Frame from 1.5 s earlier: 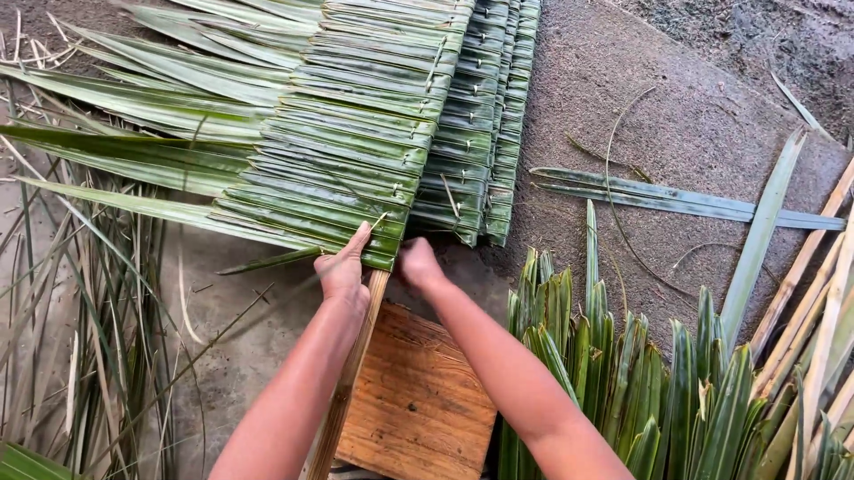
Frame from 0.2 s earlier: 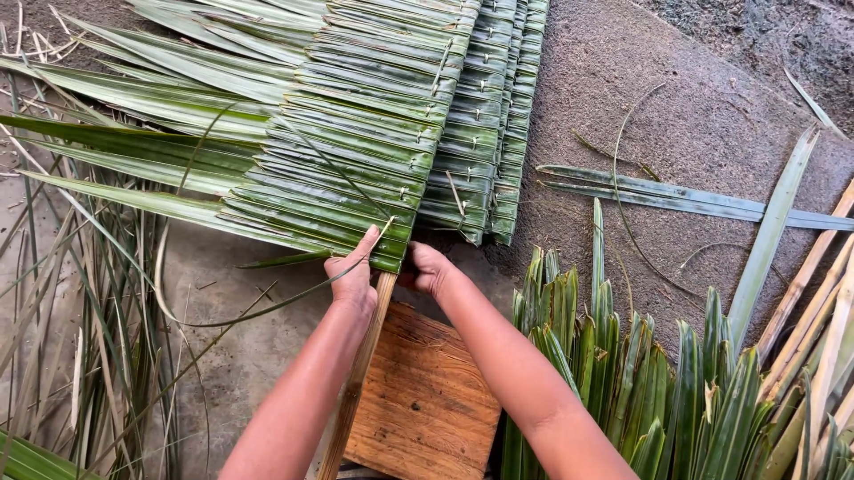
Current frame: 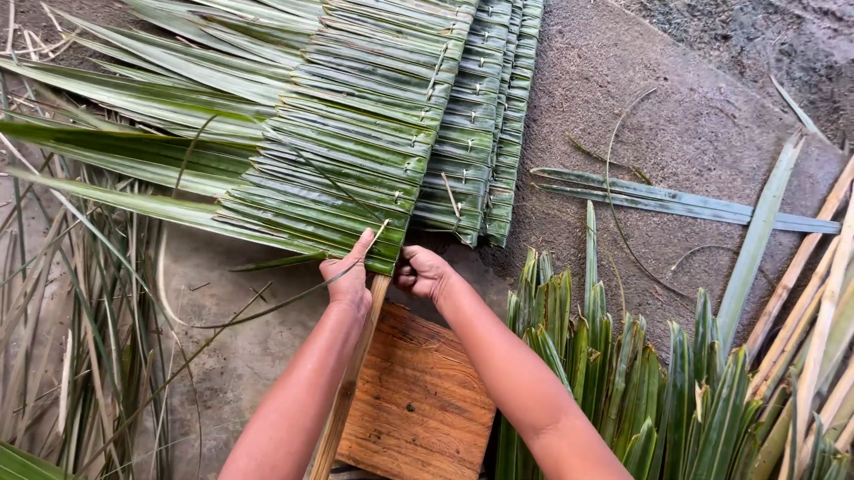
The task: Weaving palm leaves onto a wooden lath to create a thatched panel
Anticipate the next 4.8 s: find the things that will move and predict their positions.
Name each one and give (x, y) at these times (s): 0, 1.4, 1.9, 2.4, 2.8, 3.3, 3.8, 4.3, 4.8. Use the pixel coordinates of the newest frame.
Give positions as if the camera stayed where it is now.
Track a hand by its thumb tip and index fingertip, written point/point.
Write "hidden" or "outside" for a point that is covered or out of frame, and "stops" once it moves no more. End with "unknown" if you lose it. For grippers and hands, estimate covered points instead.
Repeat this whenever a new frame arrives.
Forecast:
palm thatch panel on a wooden lath: (352, 129) (351, 118) (345, 120) (337, 115) (335, 115) (346, 112) (344, 114) (341, 112) (351, 107)
long thin stitching strip: (207, 327) hidden (281, 438) (336, 333) (358, 318) (366, 299) (356, 288) (294, 304) (294, 304)
left hand: (378, 222)/(362, 235) (386, 248)/(376, 253) (356, 233)/(345, 247) (360, 228)/(342, 237) (348, 226)/(340, 239) (359, 224)/(348, 234) (302, 240)/(320, 265) (233, 213)/(251, 226) (269, 197)/(263, 199)

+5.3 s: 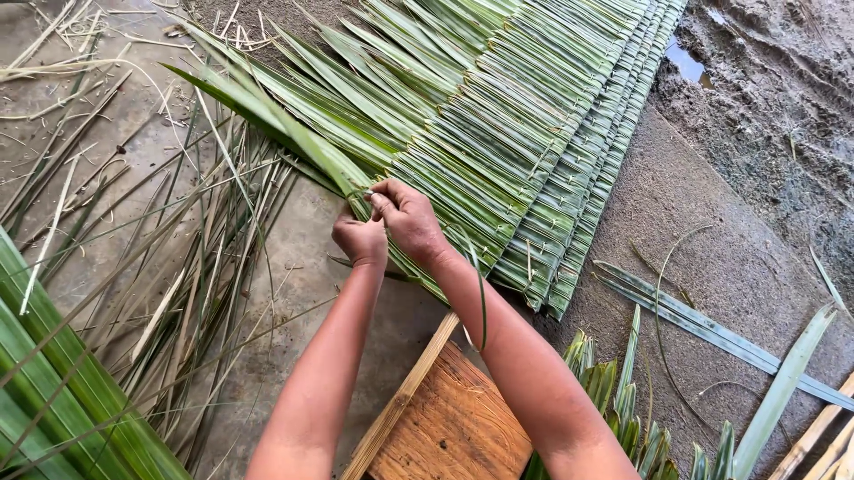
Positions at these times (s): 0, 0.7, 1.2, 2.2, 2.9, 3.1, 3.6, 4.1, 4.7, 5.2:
long thin stitching strip: (482, 307) (482, 307) (482, 307) (476, 241) (497, 275) (473, 411) (580, 417) (648, 422) outside (481, 325)
left hand: (378, 196)/(368, 195) (403, 212)/(394, 208) (371, 240)/(345, 247) (450, 271)/(434, 275) (450, 271)/(435, 280) (454, 267)/(436, 267) (444, 278)/(431, 293) (443, 276)/(427, 286) (441, 275)/(421, 283) (446, 269)/(435, 278)
right hand: (373, 197)/(363, 194) (414, 151)/(405, 146) (409, 226)/(437, 173) (444, 317)/(443, 316) (448, 319)/(449, 317) (418, 437)/(418, 428) (461, 330)/(458, 298) (492, 283)/(493, 283) (632, 316)/(627, 311) (453, 303)/(438, 301)

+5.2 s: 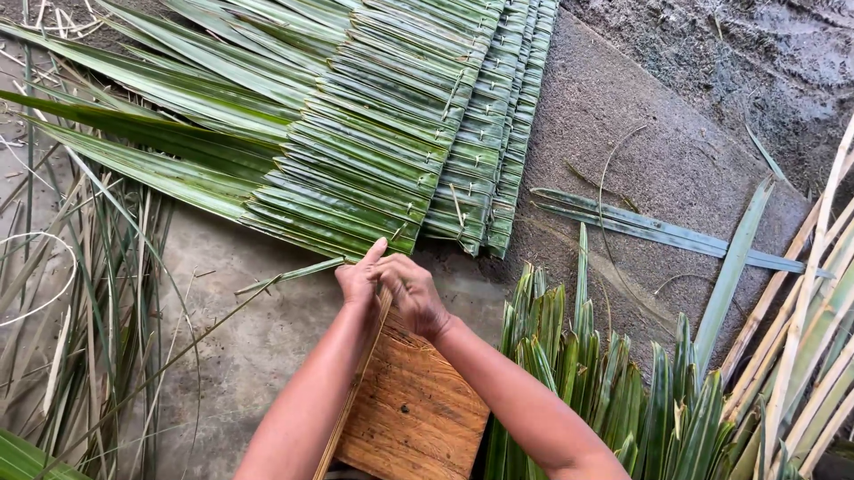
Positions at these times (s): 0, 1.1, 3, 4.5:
long thin stitching strip: (390, 293) (391, 258) (652, 395) (557, 40)
left hand: (385, 239)/(377, 250) (369, 253)/(366, 267) (376, 209)/(378, 206) (346, 251)/(350, 273)
right hand: (382, 274)/(368, 275) (358, 387)/(360, 424) outside (361, 201)/(367, 199)

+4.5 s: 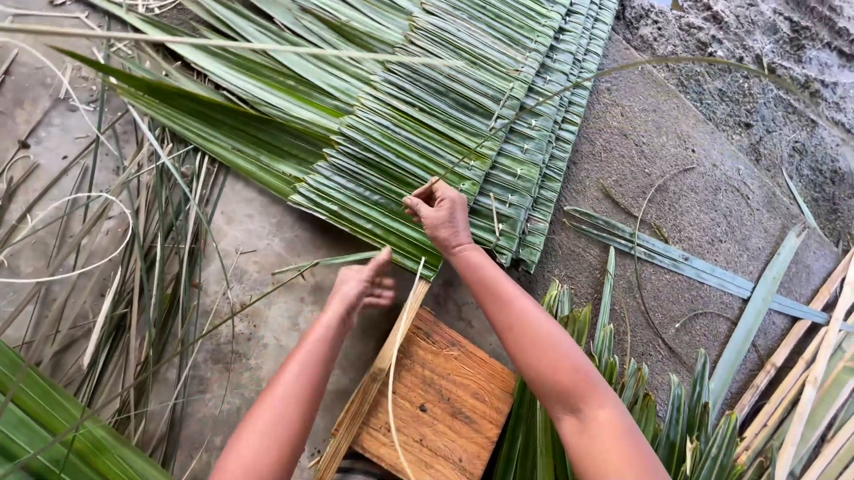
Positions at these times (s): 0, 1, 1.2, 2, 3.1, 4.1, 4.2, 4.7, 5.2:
palm thatch panel on a wooden lath: (427, 127) (427, 124) (427, 123) (434, 131) (433, 152) stops
long thin stitching strip: (640, 63) (379, 404) (380, 408) (251, 427) stops
long green palm leaf: hidden hidden hidden (545, 456) (562, 474) (434, 412) (438, 418) (468, 426) (472, 431)
long green palm leaf: hidden hidden hidden outside (598, 469) (538, 430) (542, 439) (496, 416) (491, 422)
left hand: (388, 249)/(386, 271) (390, 219)/(370, 230) (387, 218)/(369, 229) (388, 356)/(387, 333) (449, 429)/(449, 414) (440, 422)/(437, 420) (441, 416)/(437, 409) (455, 398)/(451, 394) (466, 405)/(464, 399)
right hand: (407, 201)/(413, 199) (379, 207)/(387, 204) (374, 208)/(383, 204) outside outside/(597, 464) (545, 466)/(560, 450) (552, 479)/(565, 464) (513, 459)/(514, 444) (493, 449)/(496, 438)

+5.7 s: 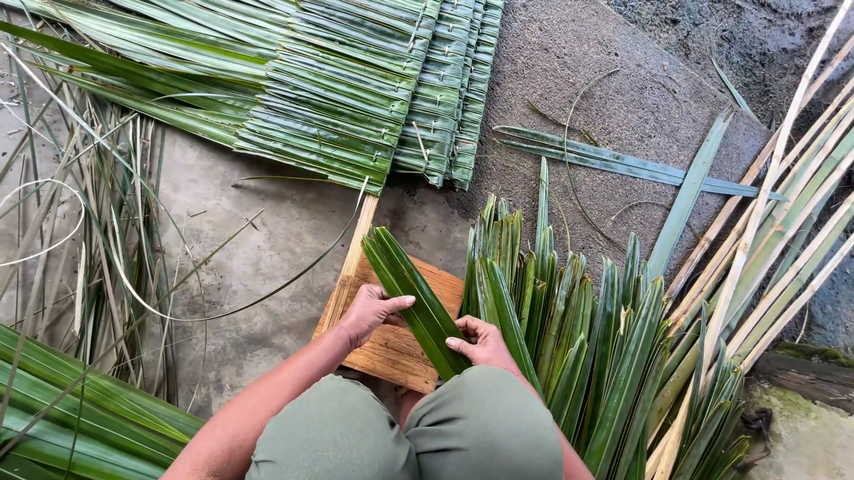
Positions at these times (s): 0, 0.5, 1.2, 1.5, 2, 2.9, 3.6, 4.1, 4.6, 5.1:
long green palm leaf: (427, 329) (425, 333) (384, 244) (384, 241) (383, 240) (379, 240) (376, 238) (361, 236) (353, 227) (303, 212)
long green palm leaf: (440, 317) (434, 323) (386, 231) (385, 228) (384, 227) (381, 227) (379, 226) (362, 223) (355, 214) (305, 193)
left hand: (413, 302)/(411, 298) (398, 297)/(394, 294) (300, 217)/(294, 219) (304, 209)/(297, 212) (303, 207)/(295, 212) (361, 224)/(353, 232) (363, 222)/(353, 224) (364, 220)/(354, 227) (362, 219)/(350, 246) (274, 189)/(236, 192)
right hand: (445, 345)/(447, 334) (442, 347)/(444, 339) (387, 240)/(388, 228) (386, 235)/(388, 223) (384, 233)/(389, 224) (382, 231)/(387, 222) (392, 247)/(400, 231) (370, 222)/(377, 230) (367, 215)/(368, 218) (368, 213)/(368, 214)

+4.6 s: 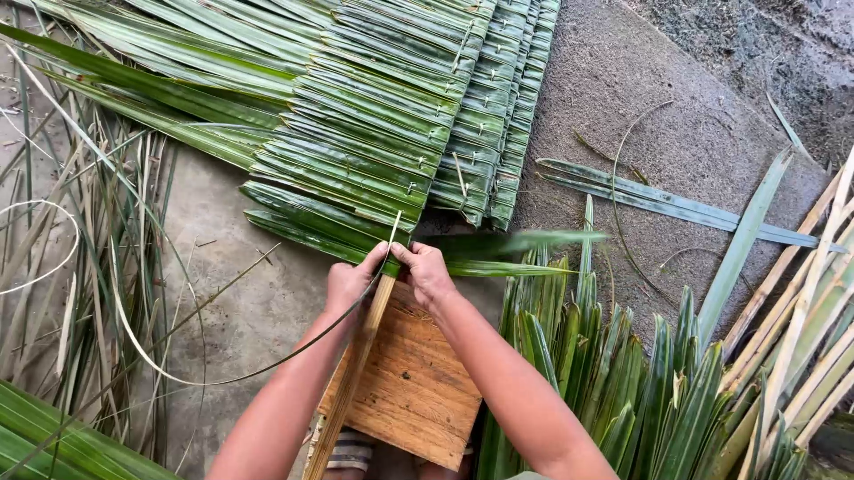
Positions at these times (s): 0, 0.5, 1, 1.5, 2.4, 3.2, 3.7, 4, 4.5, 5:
long green palm leaf: (374, 253) (320, 233) (300, 236) (300, 237) (300, 237) (303, 228) (307, 223) (305, 222) (312, 220) (313, 216)
long green palm leaf: (378, 240) (324, 215) (304, 216) (303, 219) (304, 221) (307, 213) (310, 209) (309, 208) (315, 205) (315, 202)
left hand: (386, 249)/(370, 275) (292, 211)/(250, 211) (380, 231)/(361, 255) (379, 228)/(368, 246) (375, 228)/(365, 244) (381, 221)/(371, 237) (388, 217)/(373, 227) stops
right hand: (391, 242)/(391, 245) (391, 240)/(391, 239) (391, 241)/(392, 240) (390, 236)/(392, 234) (393, 272)/(396, 273) (402, 255)/(396, 263) (406, 248)/(399, 262) (407, 246)/(397, 260) (393, 223)/(399, 214) (393, 220)/(397, 220)

